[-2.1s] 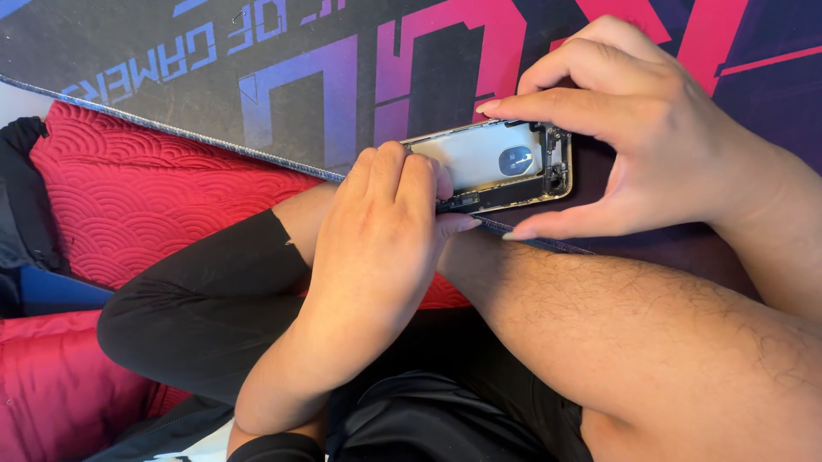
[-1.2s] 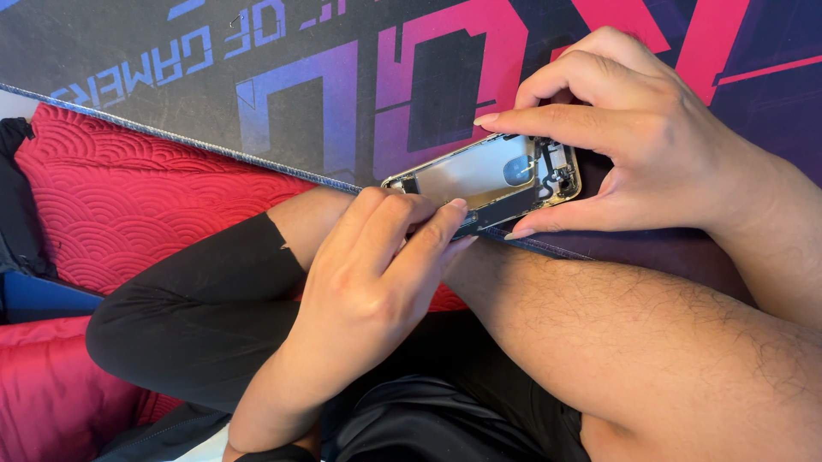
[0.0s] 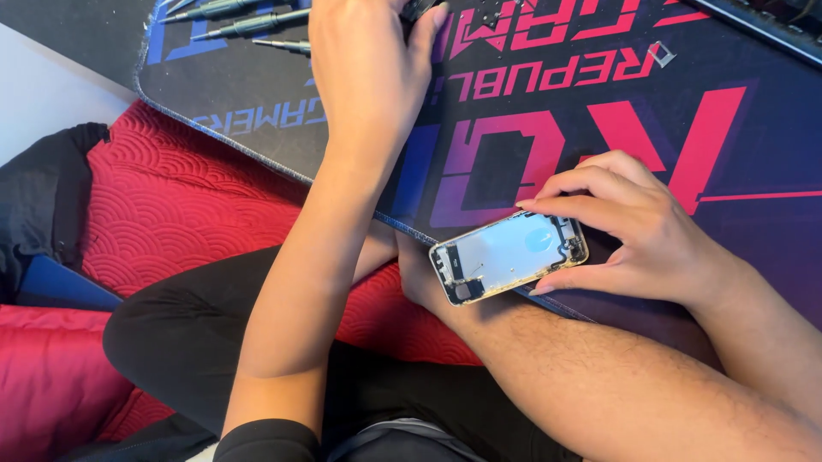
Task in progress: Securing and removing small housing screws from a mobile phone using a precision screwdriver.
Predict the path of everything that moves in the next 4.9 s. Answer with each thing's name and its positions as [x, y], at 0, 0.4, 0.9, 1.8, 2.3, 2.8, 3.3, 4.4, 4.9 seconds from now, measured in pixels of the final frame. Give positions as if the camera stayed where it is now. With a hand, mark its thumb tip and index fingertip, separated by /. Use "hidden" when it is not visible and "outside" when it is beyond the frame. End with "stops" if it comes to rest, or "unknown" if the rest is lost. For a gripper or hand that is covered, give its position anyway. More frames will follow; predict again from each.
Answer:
open phone housing: [509, 255] [495, 221] [525, 230] [535, 215] [529, 196] [536, 189] stops
blunt-tip precision screwdriver: [293, 46] [293, 46] [293, 46] [324, 124] [324, 68] stops
gray cross-tip precision screwdriver: [257, 24] [257, 24] hidden hidden hidden hidden [502, 289] [564, 294] [562, 275]
small black speaker module: [467, 290] [489, 277] [570, 264] [563, 264] [542, 252] stops
rectangular vibration motor: [453, 262] [460, 266] [550, 279] [532, 269] [510, 250] stops
left hand: [429, 9]/[403, 15] [382, 175]/[388, 168] [356, 129]/[364, 117] [309, 119]/[315, 101] [290, 69]/[303, 46] [245, 70]/[243, 77] [521, 319]/[534, 271] [593, 306]/[624, 345] [577, 319]/[601, 325]
right hand: [536, 290]/[525, 207] [549, 230]/[553, 163] [555, 206]/[551, 168] [542, 312]/[528, 196] [515, 287]/[538, 182] [519, 296]/[550, 179] [532, 265]/[545, 224] [542, 260]/[539, 228] [543, 264]/[536, 227]

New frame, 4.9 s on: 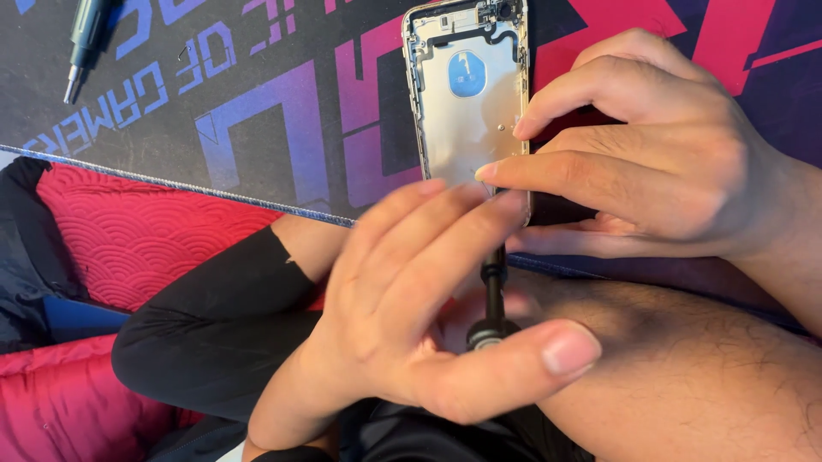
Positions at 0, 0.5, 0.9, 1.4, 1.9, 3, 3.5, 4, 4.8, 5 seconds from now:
gray cross-tip precision screwdriver: [493, 282] [430, 253] [279, 166] [271, 113] [442, 256] [487, 236] [489, 250] outside [115, 77] [271, 300]
left hand: [556, 308]/[577, 337] [465, 250]/[439, 223] [336, 87]/[325, 55] [332, 70]/[306, 33] [414, 239]/[469, 234] [536, 235]/[553, 236] [543, 255]/[524, 227] outside/[24, 71] [120, 44]/[128, 34] [274, 210]/[293, 222]
right hand: [504, 227]/[489, 172] [486, 231]/[491, 167] [492, 242]/[491, 151] [495, 240]/[484, 151] [489, 227]/[489, 141] [515, 226]/[513, 122] [492, 231]/[512, 133] [501, 243]/[519, 127] [504, 240]/[528, 126] [502, 235]/[524, 126]

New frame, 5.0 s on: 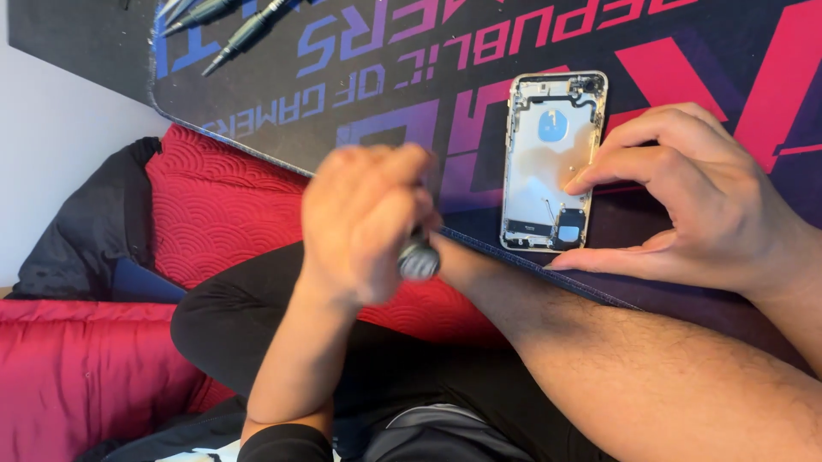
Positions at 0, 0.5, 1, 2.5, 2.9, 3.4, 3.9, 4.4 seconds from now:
gray cross-tip precision screwdriver: [416, 244] [307, 64] stops
gray precision screwdriver: [205, 12] [205, 12] hidden [580, 268] [562, 254] [541, 237] [538, 231] [401, 163]
left hand: [415, 191]/[411, 208] [296, 59]/[291, 39] [239, 14]/outside [607, 264]/[631, 269] [605, 260]/[635, 262] [544, 246]/[512, 261] [535, 247]/[540, 214] [441, 132]/[436, 113]
right hand: [553, 259]/[587, 173] [553, 265]/[589, 181] [555, 263]/[588, 175] [554, 253]/[580, 188] [563, 266]/[589, 190] [538, 256]/[584, 195] stops

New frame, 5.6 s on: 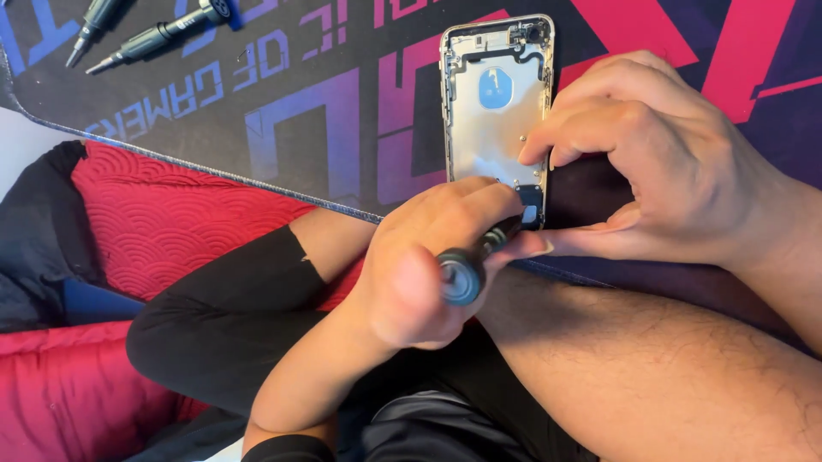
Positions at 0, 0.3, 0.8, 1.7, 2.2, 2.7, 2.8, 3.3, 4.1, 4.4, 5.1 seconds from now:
blunt-tip precision screwdriver: [100, 15] [100, 15] [100, 15] [358, 172] [496, 255] [496, 246] [468, 260] [185, 25] [148, 18] stops
gray cross-tip precision screwdriver: [157, 38] [157, 38] [157, 38] [157, 38] [157, 38] [157, 38] [157, 38] [157, 38] [526, 254] [519, 243] [557, 244]
gray precision screwdriver: [491, 244] [464, 260] [311, 213] outside outside stops
left hand: [530, 241]/[488, 230] [479, 271]/[503, 205] [300, 170]/[250, 139] [180, 27]/[161, 22] [528, 264]/[541, 225] [508, 250]/[532, 205] [491, 245]/[489, 208] [177, 34]/outside [538, 273]/[551, 223] [538, 250]/[549, 213] [582, 251]/[621, 286]
right hand: [511, 255]/[559, 151] [509, 248]/[546, 148] [510, 248]/[541, 148] [513, 246]/[561, 143] [516, 252]/[559, 135] [509, 235]/[552, 136] [509, 249]/[551, 137] [509, 251]/[566, 137] [518, 254]/[555, 140] [515, 239]/[550, 138] [516, 234]/[550, 134]

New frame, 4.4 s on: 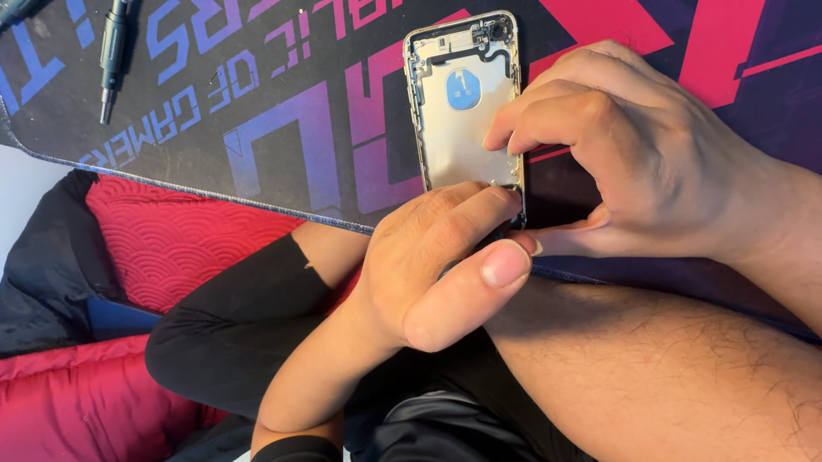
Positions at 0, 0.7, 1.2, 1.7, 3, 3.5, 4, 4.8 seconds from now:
gray cross-tip precision screwdriver: [488, 244] [519, 244] [443, 246] [317, 139] [229, 193] [432, 276] [223, 89] [251, 160]
small black speaker module: [514, 200] [514, 200] [514, 200] [514, 200] [516, 210] [536, 173] [521, 163] [259, 74]
rectangular vibration motor: [460, 213] [460, 213] [460, 213] [460, 213] [460, 213] [466, 216] [390, 153] [227, 19]
left hand: [508, 249]/[518, 210] [550, 249]/[584, 286] [488, 237]/[460, 203] [328, 88]/[339, 76] [248, 154]/[256, 115] [454, 212]/[443, 196] [264, 67]/[267, 73] [282, 122]/[296, 141]
right hand: [490, 238]/[515, 132] [491, 233]/[514, 128] [487, 247]/[505, 133] [494, 245]/[500, 172] [502, 243]/[524, 178] [537, 183]/[602, 107] [523, 176]/[562, 117] [564, 133]/[652, 108]

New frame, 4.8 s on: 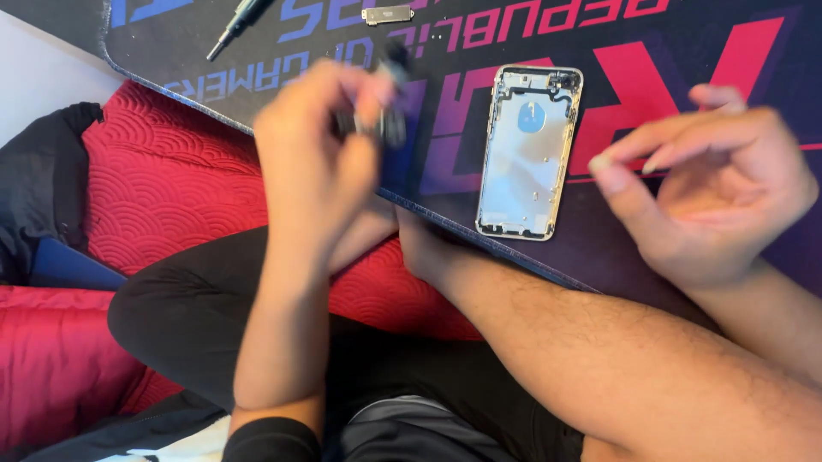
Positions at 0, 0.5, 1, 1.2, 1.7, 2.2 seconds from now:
gray cross-tip precision screwdriver: [360, 124] [343, 74] [446, 207] [485, 266] [492, 332] [485, 324]
small black speaker module: [393, 60] [376, 33] [371, 34] [371, 34] hidden hidden
left hand: [394, 102]/[398, 120] [362, 29]/[341, 67] [463, 206]/[444, 150] [507, 246]/[496, 194] [479, 299]/[487, 288] [472, 275]/[481, 286]
right hand: [597, 168]/[667, 161] [632, 120]/[685, 112] [612, 125]/[669, 108] [615, 116]/[662, 112] [620, 126]/[651, 120] [613, 126]/[595, 111]

